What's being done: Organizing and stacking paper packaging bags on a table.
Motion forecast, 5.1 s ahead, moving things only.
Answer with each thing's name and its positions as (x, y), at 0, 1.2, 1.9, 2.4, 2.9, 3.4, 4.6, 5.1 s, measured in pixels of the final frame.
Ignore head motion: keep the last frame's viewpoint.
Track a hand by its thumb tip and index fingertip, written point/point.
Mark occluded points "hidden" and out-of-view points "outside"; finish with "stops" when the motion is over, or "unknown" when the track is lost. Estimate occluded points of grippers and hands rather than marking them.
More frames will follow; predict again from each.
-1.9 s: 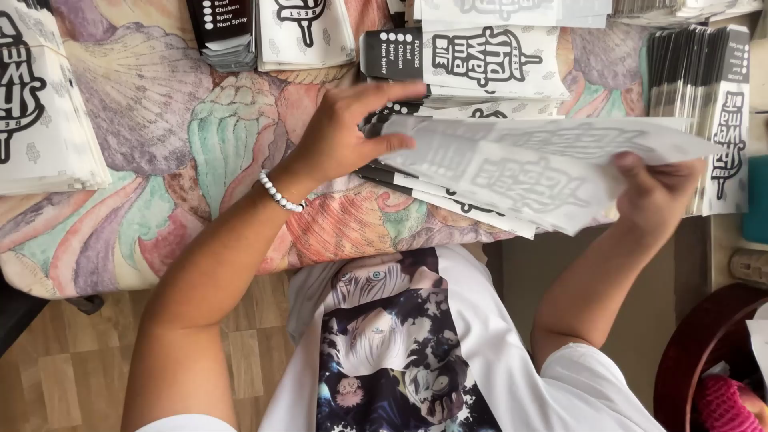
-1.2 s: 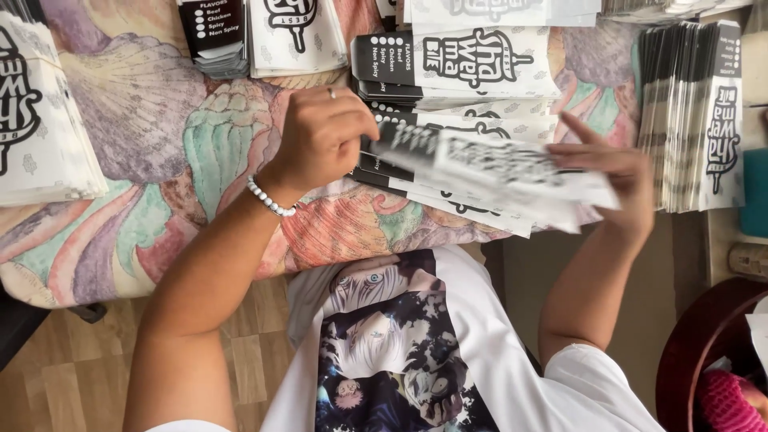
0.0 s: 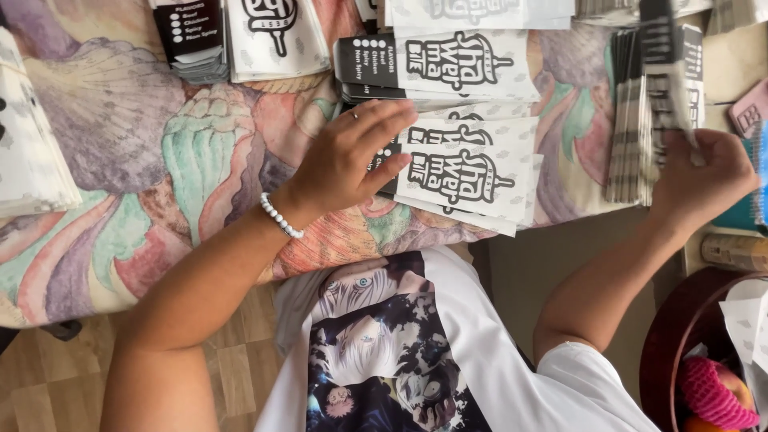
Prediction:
folded printed paper bags: (666, 72) (486, 143) (495, 153) (500, 159) (526, 174) (441, 177) (429, 175) hidden
folded printed paper bags: hidden hidden hidden hidden hidden (682, 111) (476, 131) (466, 158)
left hand: (410, 156)/(415, 115) (379, 111)/(336, 142) (352, 135)/(383, 128) (387, 134)/(392, 118) (344, 116)/(372, 133) (413, 186)/(436, 148) (402, 159)/(399, 77) (394, 131)/(396, 121)
right hand: (675, 137)/(689, 141) (562, 137)/(576, 118) unknown

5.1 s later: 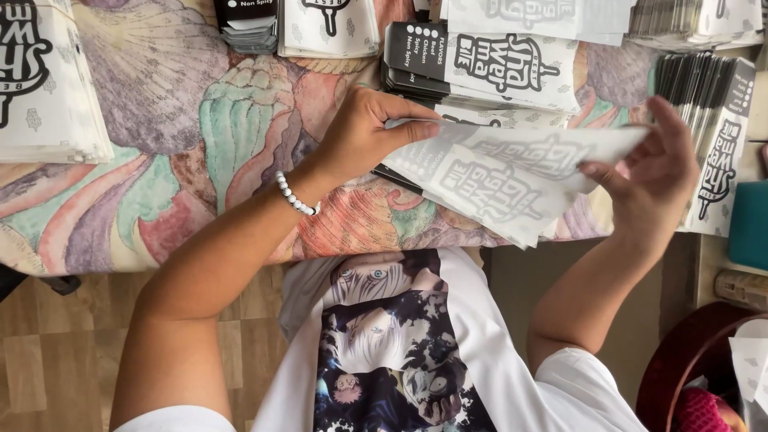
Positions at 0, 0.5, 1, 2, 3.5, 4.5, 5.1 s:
folded printed paper bags: (510, 166) (507, 153) (628, 164) (577, 127) (477, 152) hidden hidden
folded printed paper bags: hidden hidden hidden (734, 123) (604, 117) (523, 152) (608, 168)
left hand: (438, 130)/(440, 120) (432, 120)/(418, 115) (394, 109)/(416, 125) (405, 124)/(420, 139) (459, 159)/(464, 99) (430, 130)/(408, 133) (406, 176)/(434, 120)
right hand: (583, 169)/(652, 103) (570, 149)/(584, 130) (724, 175)/(745, 168) (670, 147)/(678, 145) (633, 160)/(656, 160) (609, 147)/(622, 133) (710, 184)/(713, 179)

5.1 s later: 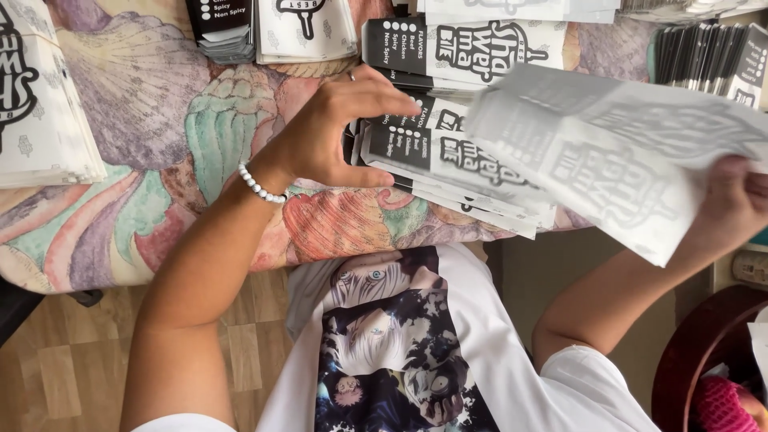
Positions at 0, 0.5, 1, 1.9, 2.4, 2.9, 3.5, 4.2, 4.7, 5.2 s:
folded printed paper bags: (612, 150) (537, 164) (659, 104) (467, 144) (468, 148) (468, 148) hidden hidden hidden hidden
folded printed paper bags: hidden hidden hidden (738, 109) (747, 95) (521, 130) (519, 152) (538, 151) (585, 164) (653, 149)
left hand: (392, 174)/(417, 115) (410, 133)/(400, 124) (368, 135)/(399, 142) (436, 185)/(460, 150) (434, 186)/(462, 153) (440, 152)/(441, 75) (430, 123)/(434, 115) (417, 126)/(409, 107) (412, 170)/(428, 94) (387, 127)/(409, 138)
right hand: (724, 160)/(726, 155) (661, 164)/(680, 152) (715, 146)/(733, 144) (695, 153)/(704, 179) (734, 153)/(722, 154) (567, 156)/(591, 131) (597, 171)/(642, 88) (665, 146)/(676, 144) (689, 143)/(691, 177) outside

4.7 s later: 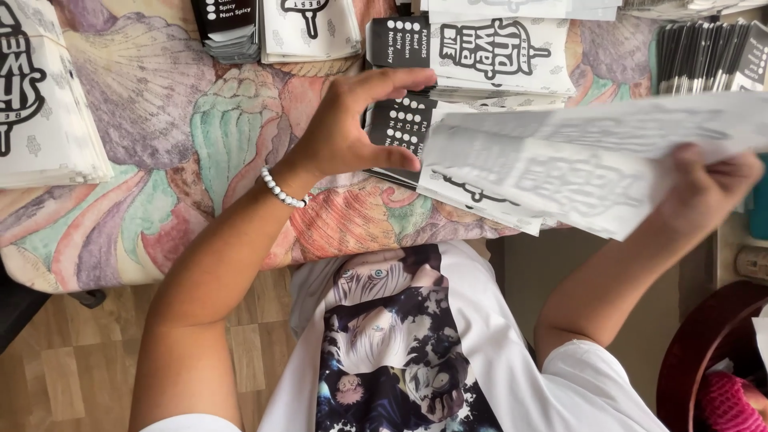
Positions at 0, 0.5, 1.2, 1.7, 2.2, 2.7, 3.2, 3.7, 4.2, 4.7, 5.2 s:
bundle of black-and-white paper bags: (456, 178) (456, 178) (456, 178) (456, 178) (456, 178) (456, 178) (456, 178) (473, 157) (514, 111) outside (595, 21)
folded printed paper bags: (588, 162) (657, 146) (469, 165) (470, 165) (470, 165) (470, 165) (470, 165) hidden hidden hidden hidden
folded printed paper bags: hidden hidden (746, 107) (735, 109) (733, 108) (736, 106) (740, 106) (730, 126) stops
left hand: (418, 166)/(434, 90) (391, 124)/(413, 135) (452, 183)/(482, 140) (446, 190)/(474, 149) (442, 207)/(458, 139) (442, 208)/(457, 141) (444, 209)/(471, 120) (424, 211)/(475, 131) (466, 216)/(498, 131) (497, 167)/(457, 57) (471, 143)/(455, 99)
right hand: (693, 140)/(695, 175) outside (669, 151)/(745, 114) (704, 149)/(707, 184) (706, 144)/(692, 160) (707, 144)/(694, 159) (711, 108)/(762, 98) (457, 171)/(462, 98) (488, 149)/(493, 135) (484, 176)/(483, 128) (535, 160)/(500, 93)

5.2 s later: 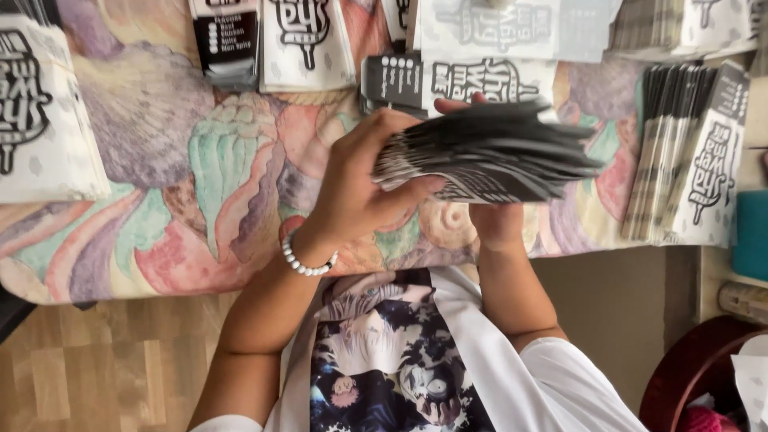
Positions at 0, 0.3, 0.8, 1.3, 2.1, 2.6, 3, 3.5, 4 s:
bundle of black-and-white paper bags: (480, 156) (400, 154) (372, 210) (305, 220) (329, 218) (316, 214) (315, 218) (324, 212) (326, 214)
printed shawarma paper bag: hidden hidden (432, 215) (416, 189) (409, 185) hidden hidden hidden hidden
printed shawarma paper bag: hidden hidden hidden hidden (376, 196) (421, 194) (427, 166) hidden hidden
printed shawarma paper bag: hidden hidden hidden hidden hidden hidden (385, 189) (435, 186) (435, 186)
printed shawarma paper bag: hidden hidden hidden hidden hidden hidden hidden (370, 196) (420, 215)
left hand: (447, 179)/(433, 136) (409, 191)/(405, 164) (367, 220)/(361, 205) (294, 233)/(275, 194) (317, 229)/(313, 203) (304, 225)/(298, 191) (300, 230)/(291, 196) (310, 227)/(308, 195) (312, 225)/(311, 197)
right hand: (510, 196)/(480, 129) (469, 210)/(443, 188) (424, 207)/(429, 197) (432, 171)/(434, 161) (396, 229)/(402, 198) (416, 185)/(415, 163) (400, 200)/(408, 188) (388, 220)/(388, 187) (410, 185)/(420, 146)

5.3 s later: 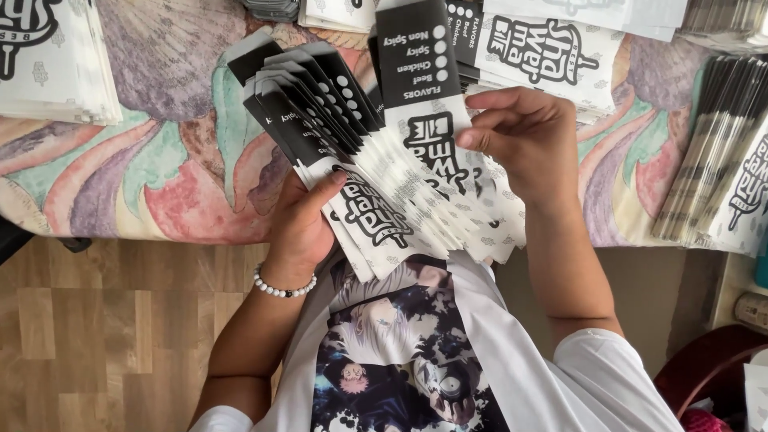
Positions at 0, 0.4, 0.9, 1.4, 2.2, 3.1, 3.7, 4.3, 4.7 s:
printed shawarma paper bag: hidden (400, 122) (396, 136) (417, 100) (417, 100) (417, 100) hidden hidden hidden
printed shawarma paper bag: hidden hidden hidden hidden hidden hidden hidden (386, 139) (435, 138)
left hand: (343, 166)/(342, 145) (343, 168)/(344, 144) (337, 175)/(337, 147) (337, 171)/(336, 145) (340, 174)/(340, 149) (342, 178)/(339, 155) (335, 169)/(324, 140) (336, 173)/(326, 143) (334, 175)/(327, 147)
right hand: (445, 144)/(464, 106) (442, 136)/(457, 108) (428, 158)/(432, 118) (421, 170)/(421, 129) (447, 130)/(466, 95) (431, 172)/(440, 122) (404, 171)/(404, 137) (415, 169)/(419, 129) (441, 127)/(468, 77)

